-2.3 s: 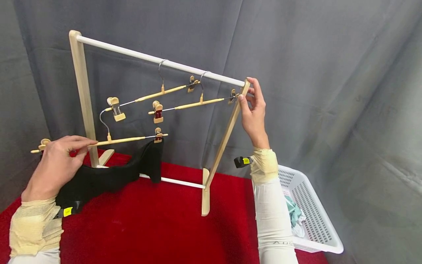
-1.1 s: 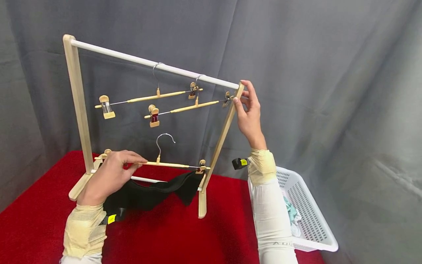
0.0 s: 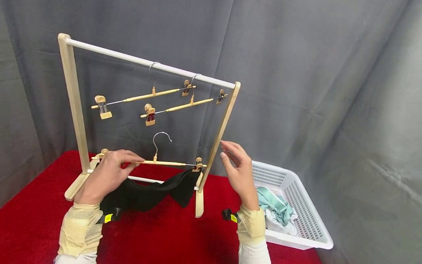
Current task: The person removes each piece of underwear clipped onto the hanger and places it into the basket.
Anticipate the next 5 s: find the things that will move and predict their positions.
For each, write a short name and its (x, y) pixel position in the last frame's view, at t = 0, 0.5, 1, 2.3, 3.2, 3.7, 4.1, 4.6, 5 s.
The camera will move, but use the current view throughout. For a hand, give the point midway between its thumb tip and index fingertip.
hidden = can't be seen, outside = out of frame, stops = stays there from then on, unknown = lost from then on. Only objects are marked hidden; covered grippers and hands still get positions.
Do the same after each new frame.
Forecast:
wooden clip hanger: (155, 162) (159, 162) (161, 163) (175, 159) stops
black underwear: (146, 195) (150, 195) (152, 194) (166, 194) (166, 197) (166, 198) (165, 198) (165, 199) (157, 203)
left hand: (147, 163) (150, 163) (154, 164) (167, 161) stops
right hand: (222, 148) (208, 160) (206, 163) (221, 157) stops

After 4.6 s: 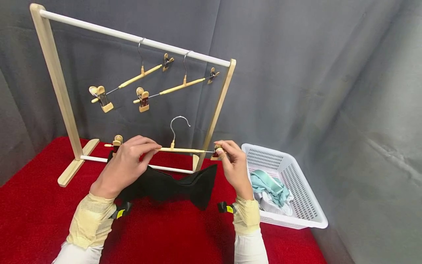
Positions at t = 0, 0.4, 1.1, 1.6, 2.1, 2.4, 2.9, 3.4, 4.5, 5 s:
wooden clip hanger: (172, 150) (172, 148) (175, 149) (178, 152) (182, 154) (187, 159) (193, 158) (196, 156) stops
black underwear: (163, 186) (154, 191) (157, 192) (157, 194) (158, 196) (164, 199) (164, 200) (160, 196) stops
left hand: (164, 151) (163, 151) (167, 152) (169, 154) (174, 157) (179, 159) (182, 160) (162, 147) (159, 149) (159, 149)
right hand: (217, 146) (217, 145) (220, 144) (209, 147) (192, 154) (190, 158) (193, 157) (197, 156) stops

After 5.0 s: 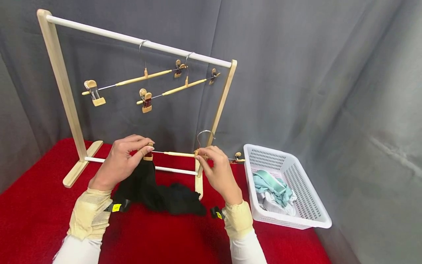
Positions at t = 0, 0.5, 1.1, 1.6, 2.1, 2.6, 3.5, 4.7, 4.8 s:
wooden clip hanger: (196, 155) (197, 156) (196, 156) (197, 155) (198, 155) (194, 157) (179, 159) (164, 150) (163, 149)
black underwear: (157, 194) (156, 197) (157, 203) stops
left hand: (158, 146) (158, 147) (159, 146) (161, 148) (161, 146) (176, 154) (175, 162) (160, 153) (159, 153)
right hand: (197, 155) (198, 156) (198, 155) (199, 155) (199, 155) (196, 157) (187, 156) (145, 196) (145, 198)

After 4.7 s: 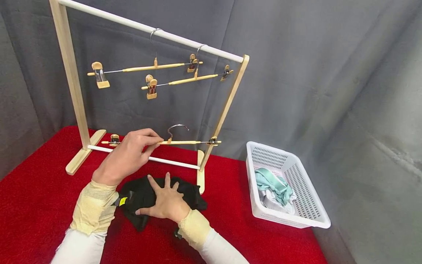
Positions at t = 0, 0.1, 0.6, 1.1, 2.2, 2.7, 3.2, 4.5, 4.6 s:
wooden clip hanger: (169, 142) (169, 141) (171, 144) (169, 144) (159, 138) (160, 139) (162, 140) stops
black underwear: (156, 197) (156, 197) (160, 197) (161, 198) (193, 169) (223, 161) (252, 153) (285, 172) (284, 174)
left hand: (165, 146) (165, 145) (167, 146) (166, 146) (157, 141) (157, 142) (158, 144) stops
right hand: (148, 188) (147, 190) (157, 194) (166, 190) (203, 161) (232, 156) (258, 153) (292, 169) (292, 169)

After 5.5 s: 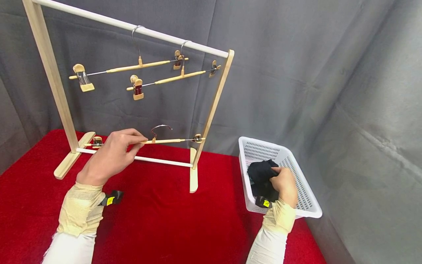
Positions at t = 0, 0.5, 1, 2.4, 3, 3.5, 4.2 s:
wooden clip hanger: (154, 142) (154, 142) (154, 142) (145, 140) (138, 140) (130, 138) (105, 136)
black underwear: (263, 178) (261, 182) (261, 183) (273, 189) stops
left hand: (151, 144) (150, 144) (151, 144) (143, 143) (136, 142) (128, 141) (104, 139)
right hand: (271, 172) (265, 177) (262, 173) (226, 141) (217, 114) (228, 82) (227, 65)

